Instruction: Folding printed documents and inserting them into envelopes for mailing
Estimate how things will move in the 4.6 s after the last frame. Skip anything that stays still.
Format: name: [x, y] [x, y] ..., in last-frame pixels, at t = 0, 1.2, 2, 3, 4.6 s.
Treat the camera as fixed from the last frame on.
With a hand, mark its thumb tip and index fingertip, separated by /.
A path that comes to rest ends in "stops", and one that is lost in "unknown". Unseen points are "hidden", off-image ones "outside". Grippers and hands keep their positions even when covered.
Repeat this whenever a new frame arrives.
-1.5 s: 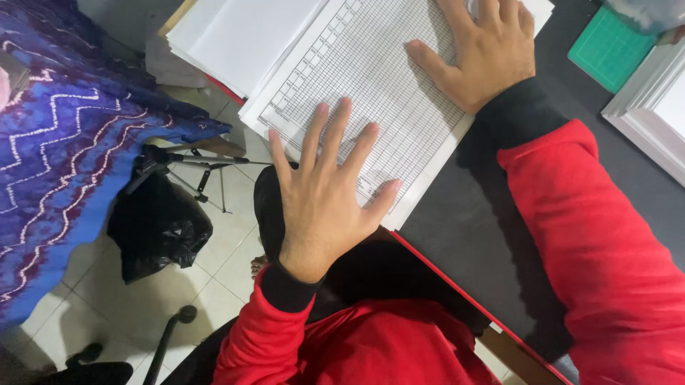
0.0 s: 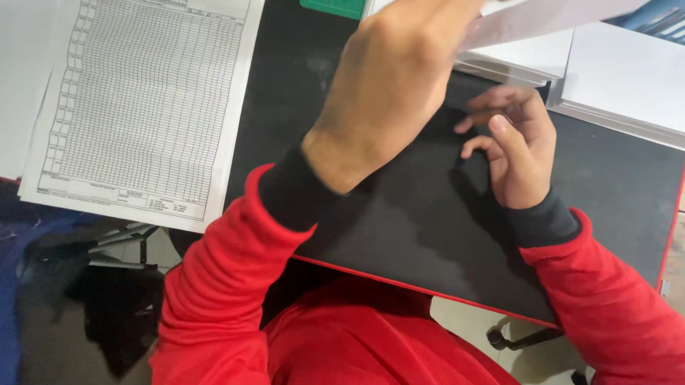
white envelope with patterned flap strip: [546, 19] [406, 137] [479, 101] [90, 129] hidden
creased white paper sheet: hidden hidden [290, 138] [311, 148] [311, 148]
left hand: [461, 22]/[468, 23] [386, 178]/[379, 176] [282, 144]/[230, 114] [183, 171]/[42, 125] unknown
right hand: [492, 119]/[491, 104] [457, 160]/[438, 154] [536, 120]/[530, 120] [492, 158]/[465, 122] [458, 148]/[454, 139]

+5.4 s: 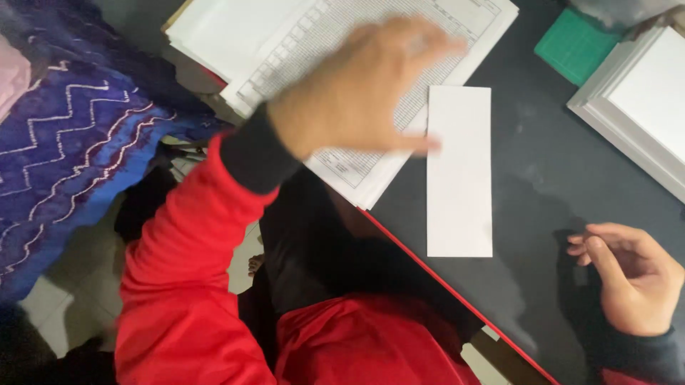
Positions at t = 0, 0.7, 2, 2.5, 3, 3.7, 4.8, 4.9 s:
creased white paper sheet: [459, 171] [450, 166] [684, 261] [585, 248] [561, 243] [574, 235] [596, 254] [586, 254]
right hand: [592, 238]/[590, 231] [592, 241]/[588, 234] outside/[655, 227] [661, 293]/[658, 271] [603, 274]/[582, 258] outside/[654, 243] [662, 246]/[652, 242] [657, 247]/[653, 245]

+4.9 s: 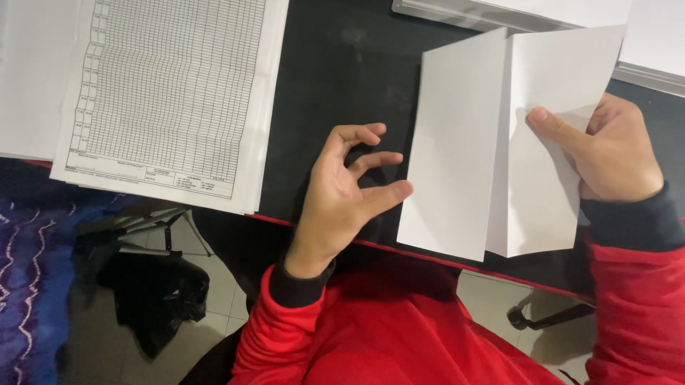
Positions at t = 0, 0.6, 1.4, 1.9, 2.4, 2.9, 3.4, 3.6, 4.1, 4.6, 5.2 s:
creased white paper sheet: [499, 144] [514, 142] [526, 139] [529, 142] [472, 142] [477, 105] [488, 155] [483, 173] [450, 152] stops
left hand: [405, 190]/[376, 144] [449, 264]/[463, 174] [440, 198]/[436, 190] [444, 211]/[449, 180] [359, 137]/[324, 90] [370, 141]/[330, 80] [293, 159]/[298, 160] [258, 172]/[276, 186] [278, 194]/[294, 197] [482, 225]/[486, 147] [484, 231]/[478, 160]
right hand: [533, 113]/[534, 111] [551, 111]/[551, 103] [556, 114]/[569, 86] [552, 117]/[592, 66] [575, 154]/[582, 102] [609, 106]/[602, 112] [643, 106]/[649, 79] [668, 132]/[631, 114] [615, 109]/[584, 117] [582, 124]/[563, 121] [469, 222]/[456, 153]

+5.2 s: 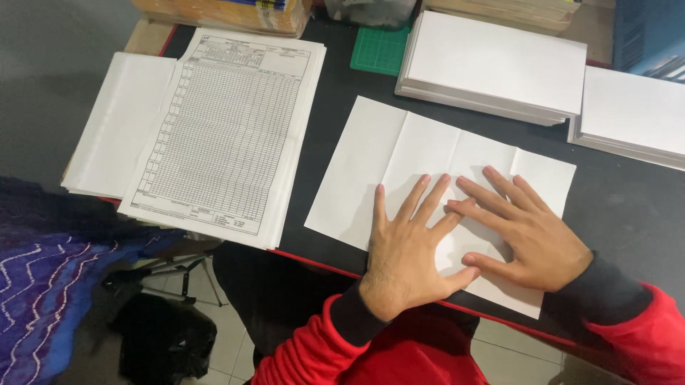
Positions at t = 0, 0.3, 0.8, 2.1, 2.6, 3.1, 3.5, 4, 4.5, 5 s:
left hand: [476, 269]/[466, 207] [478, 271]/[464, 196] [486, 287]/[431, 185] [369, 248]/[410, 135] [364, 251]/[404, 131] [367, 252]/[407, 132] [364, 252]/[405, 132] [400, 205]/[404, 129] [389, 175]/[404, 131] [377, 209]/[404, 120]
right hand: [465, 262]/[449, 202] [473, 271]/[472, 183] [474, 275]/[490, 165] [465, 280]/[500, 157] [470, 283]/[501, 159] [414, 275]/[386, 204] [430, 272]/[419, 194] [462, 279]/[458, 187] [475, 237]/[464, 182] [474, 260]/[477, 172]

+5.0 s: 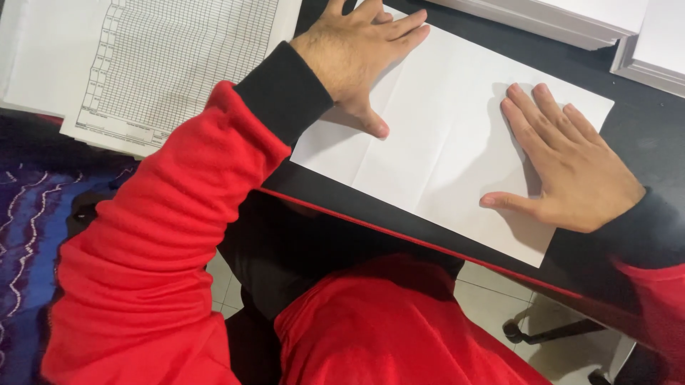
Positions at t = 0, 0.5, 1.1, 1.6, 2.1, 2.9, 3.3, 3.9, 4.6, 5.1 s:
creased white paper sheet: [451, 130] [451, 130] [452, 131] [451, 129] [452, 129] [452, 125] [452, 124] [415, 113] [177, 106] [158, 77]
left hand: [381, 141]/[423, 28] [368, 159]/[424, 25] [345, 190]/[390, 43] [344, 190]/[388, 43] [347, 187]/[390, 43] [389, 126]/[383, 10] [383, 113]/outside [315, 55]/[323, 7] [125, 123]/[23, 111] [147, 114]/[28, 124]
right hand: [487, 203]/[507, 99] [485, 233]/[517, 89] [485, 245]/[518, 89] [484, 243]/[521, 89] [490, 243]/[542, 88] [495, 241]/[552, 88] [502, 243]/[549, 89] [491, 237]/[499, 102] [354, 161]/[327, 115] [288, 47]/[246, 18]

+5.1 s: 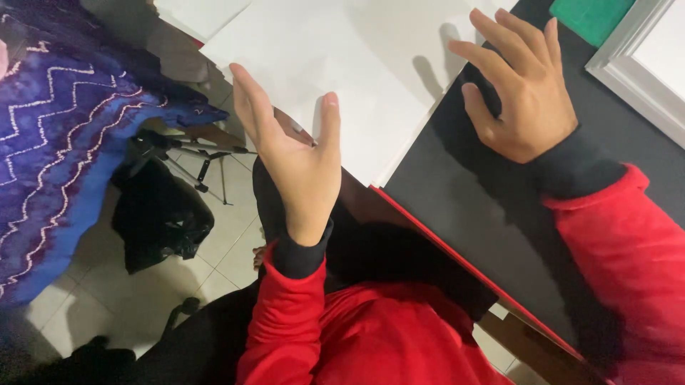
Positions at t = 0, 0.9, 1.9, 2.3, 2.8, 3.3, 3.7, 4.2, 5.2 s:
creased white paper sheet: [337, 64] [367, 52] [361, 48] [354, 42] [369, 33] stops
white envelope with patterned flap strip: [661, 53] [661, 53] [661, 53] [661, 53] [661, 53] outside outside outside outside
left hand: [328, 99]/[232, 71] [401, 99]/[380, 44] [376, 104]/[360, 46] [370, 126]/[346, 68] [393, 97]/[347, 72] unknown
right hand: [471, 85]/[457, 48] [445, 64]/[437, 34] [383, 54]/outside [391, 22]/outside [530, 173]/[527, 139] [678, 260]/[672, 257] outside outside outside

